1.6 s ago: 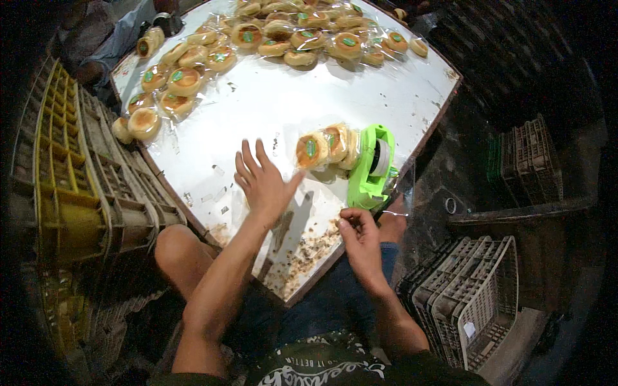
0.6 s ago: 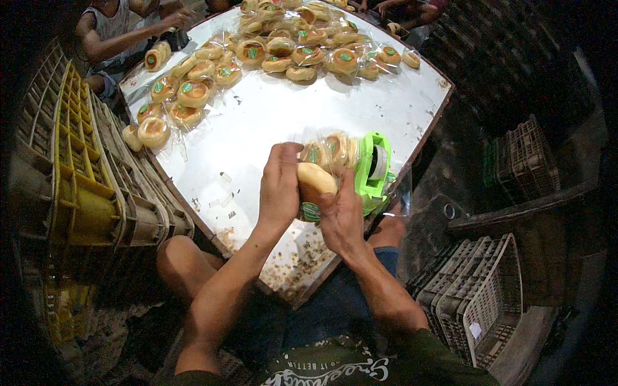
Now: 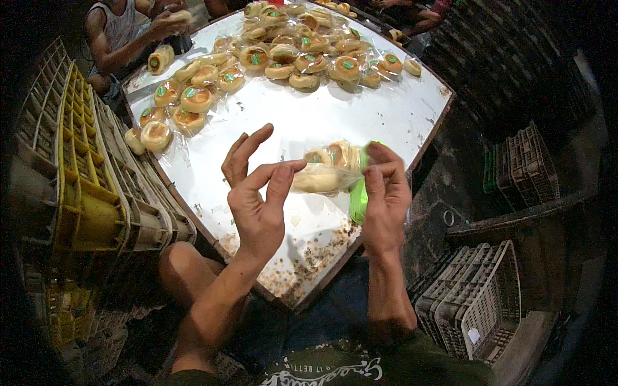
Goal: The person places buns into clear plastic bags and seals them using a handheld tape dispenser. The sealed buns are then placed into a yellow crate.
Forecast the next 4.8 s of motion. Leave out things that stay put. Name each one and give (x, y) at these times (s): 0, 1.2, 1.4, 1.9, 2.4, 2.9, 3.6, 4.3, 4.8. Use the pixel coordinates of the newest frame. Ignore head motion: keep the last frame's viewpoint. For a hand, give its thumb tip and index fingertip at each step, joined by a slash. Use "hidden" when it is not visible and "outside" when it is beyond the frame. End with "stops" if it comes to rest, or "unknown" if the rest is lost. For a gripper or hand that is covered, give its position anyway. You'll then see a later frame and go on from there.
bun in clear bag: (317, 179) (311, 201) (310, 216) (325, 216) (320, 214) (309, 213) (298, 162) (307, 160) (308, 155)
left hand: (295, 171)/(302, 165) (315, 168)/(314, 162) (316, 178)/(309, 156) (327, 191)/(318, 175) (317, 187)/(307, 187) (304, 185)/(293, 184) (303, 163)/(294, 156) (314, 156)/(301, 156) (313, 157)/(295, 151)
right hand: (375, 171)/(372, 174) (318, 188)/(315, 172) (325, 191)/(326, 176) (339, 192)/(343, 189) (381, 202)/(383, 207) (341, 212)/(336, 210) (341, 170)/(341, 167) (392, 70)/(413, 84) (320, 62)/(326, 55)

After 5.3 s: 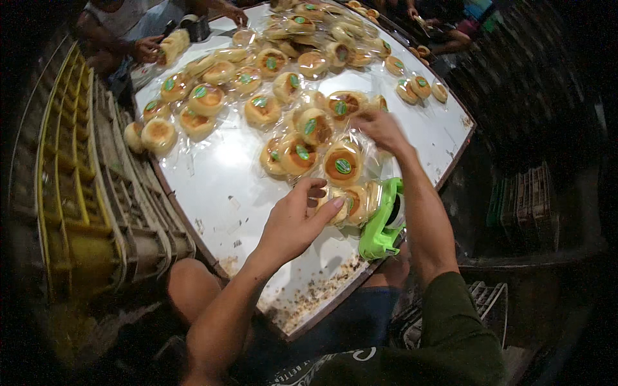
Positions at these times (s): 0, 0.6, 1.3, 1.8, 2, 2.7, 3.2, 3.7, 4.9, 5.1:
bun in clear bag: (331, 205) hidden hidden hidden hidden (316, 213) stops
bun in clear bag: hidden (343, 198) (342, 234) (338, 260) (344, 259) (341, 293) (333, 289) (333, 278) (325, 265) (323, 262)
left hand: (340, 201)/(321, 186) (333, 203)/(328, 192) (309, 201)/(325, 203) (331, 243)/(332, 233) (298, 234)/(309, 226) (349, 259)/(338, 246) (347, 259)/(336, 230) (342, 254)/(328, 218) (326, 238)/(311, 226) (322, 238)/(308, 227)
right hand: (353, 123)/(357, 117) (389, 196)/(393, 171) (338, 240)/(365, 216) (376, 260)/(370, 254) (403, 252)/(393, 248) (393, 253)/(397, 242) (341, 266)/(351, 257) (347, 260)/(354, 252) (385, 251)/(384, 255) (337, 252)/(338, 246)

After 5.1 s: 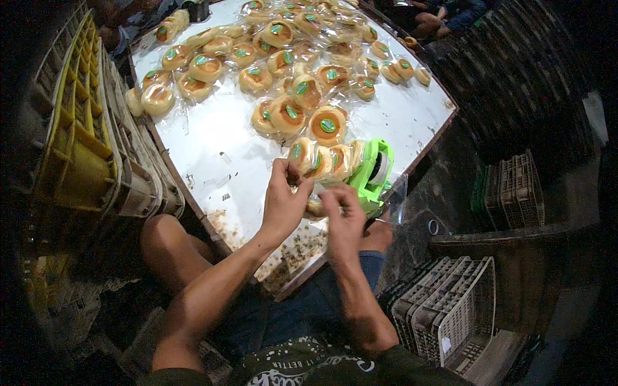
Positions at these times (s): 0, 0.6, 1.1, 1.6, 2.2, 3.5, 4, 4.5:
bun in clear bag: (311, 205) (288, 150) (291, 150) stops
bun in clear bag: (327, 125) (327, 125) (314, 141) (333, 190) (331, 211) (312, 192) (309, 198) (294, 179)
left hand: (310, 182)/(298, 172) (301, 160)/(285, 146) (289, 122)/(288, 123) (320, 168)/(312, 168) (336, 183)/(319, 163) (308, 168)/(298, 164) (304, 170)/(293, 164) (290, 143)/(277, 134)
right hand: (325, 196)/(325, 193) (345, 140)/(358, 133) (313, 144)/(345, 111) (386, 187)/(385, 189) (375, 175)/(373, 170) (376, 198)/(382, 197) (342, 203)/(338, 202) (308, 174)/(309, 164)

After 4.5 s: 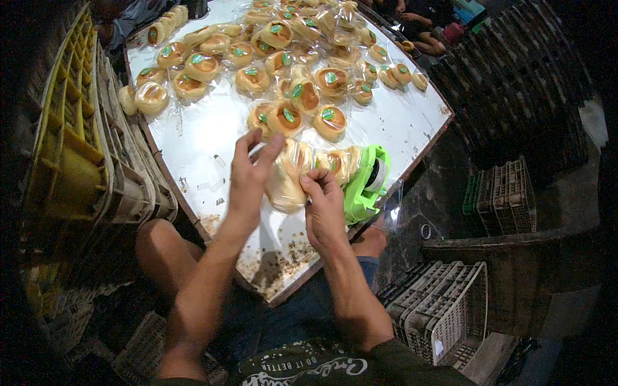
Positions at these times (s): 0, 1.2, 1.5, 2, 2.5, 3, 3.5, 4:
bun in clear bag: (286, 186) (265, 158) stops
bun in clear bag: (329, 121) (325, 211) (325, 234) (329, 226) (312, 233) (320, 214) (314, 215) (299, 214)
left hand: (282, 150)/(269, 140) (325, 184)/(313, 169) (308, 180)/(304, 181) (321, 180)/(323, 183) (318, 195)/(295, 155) (320, 198)/(309, 202) (305, 189)/(292, 179) (291, 193)/(282, 185)
right hand: (300, 180)/(301, 170) (358, 192)/(362, 182) (380, 201)/(376, 197) (341, 209)/(365, 183) (327, 209)/(332, 197) (328, 209)/(333, 201) (371, 192)/(371, 198) (307, 207)/(314, 197)

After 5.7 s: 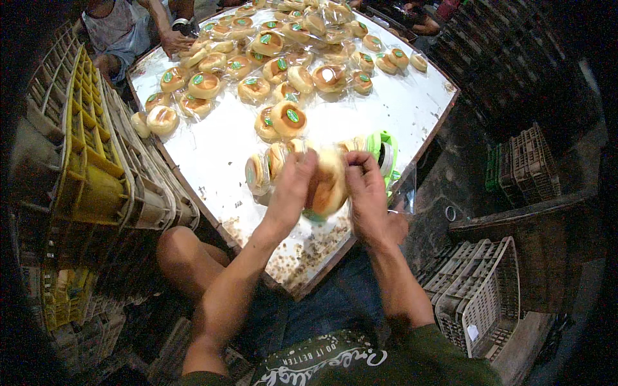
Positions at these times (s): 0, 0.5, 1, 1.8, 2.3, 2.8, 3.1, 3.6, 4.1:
bun in clear bag: (325, 183) (326, 191) (321, 168) (309, 191) (311, 205) (309, 184) (314, 204) (311, 197) (309, 200)
left hand: (309, 154)/(316, 166) (302, 169)/(305, 170) (285, 126)/(290, 134) (307, 155)/(303, 154) (312, 165)/(282, 124) (309, 175)/(298, 174) (305, 177)/(298, 183) (293, 172)/(280, 160) (295, 181)/(286, 169)
right hand: (352, 162)/(345, 158) (342, 181)/(347, 172) (374, 138)/(359, 135) (314, 182)/(326, 155) (325, 178)/(323, 159) (322, 169)/(323, 172) (333, 183)/(340, 178) (389, 177)/(391, 180) (316, 192)/(319, 182)

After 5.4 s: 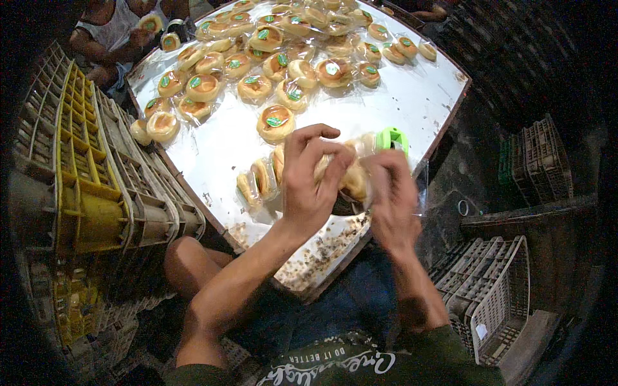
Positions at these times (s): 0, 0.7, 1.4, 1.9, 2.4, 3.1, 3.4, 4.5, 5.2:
bun in clear bag: (351, 185) (340, 227) (334, 221) (328, 206) (326, 197) (314, 214) (229, 207) (238, 211) (238, 211)
bun in clear bag: (275, 123) (275, 123) (275, 123) (275, 123) (275, 123) (275, 123) (275, 123) (335, 205) (326, 217)
left hand: (345, 156)/(337, 151) (325, 168)/(305, 153) (335, 180)/(322, 149) (322, 182)/(315, 183) (310, 166)/(302, 163) (304, 171)/(285, 151) (240, 179)/(215, 174) (333, 181)/(317, 185) (318, 179)/(316, 177)
right hand: (382, 170)/(379, 169) (402, 181)/(395, 174) (342, 198)/(349, 181) (348, 188)/(360, 177) (399, 183)/(400, 188) (320, 187)/(319, 174) (294, 123)/(307, 113) (400, 195)/(396, 196) (348, 188)/(363, 165)

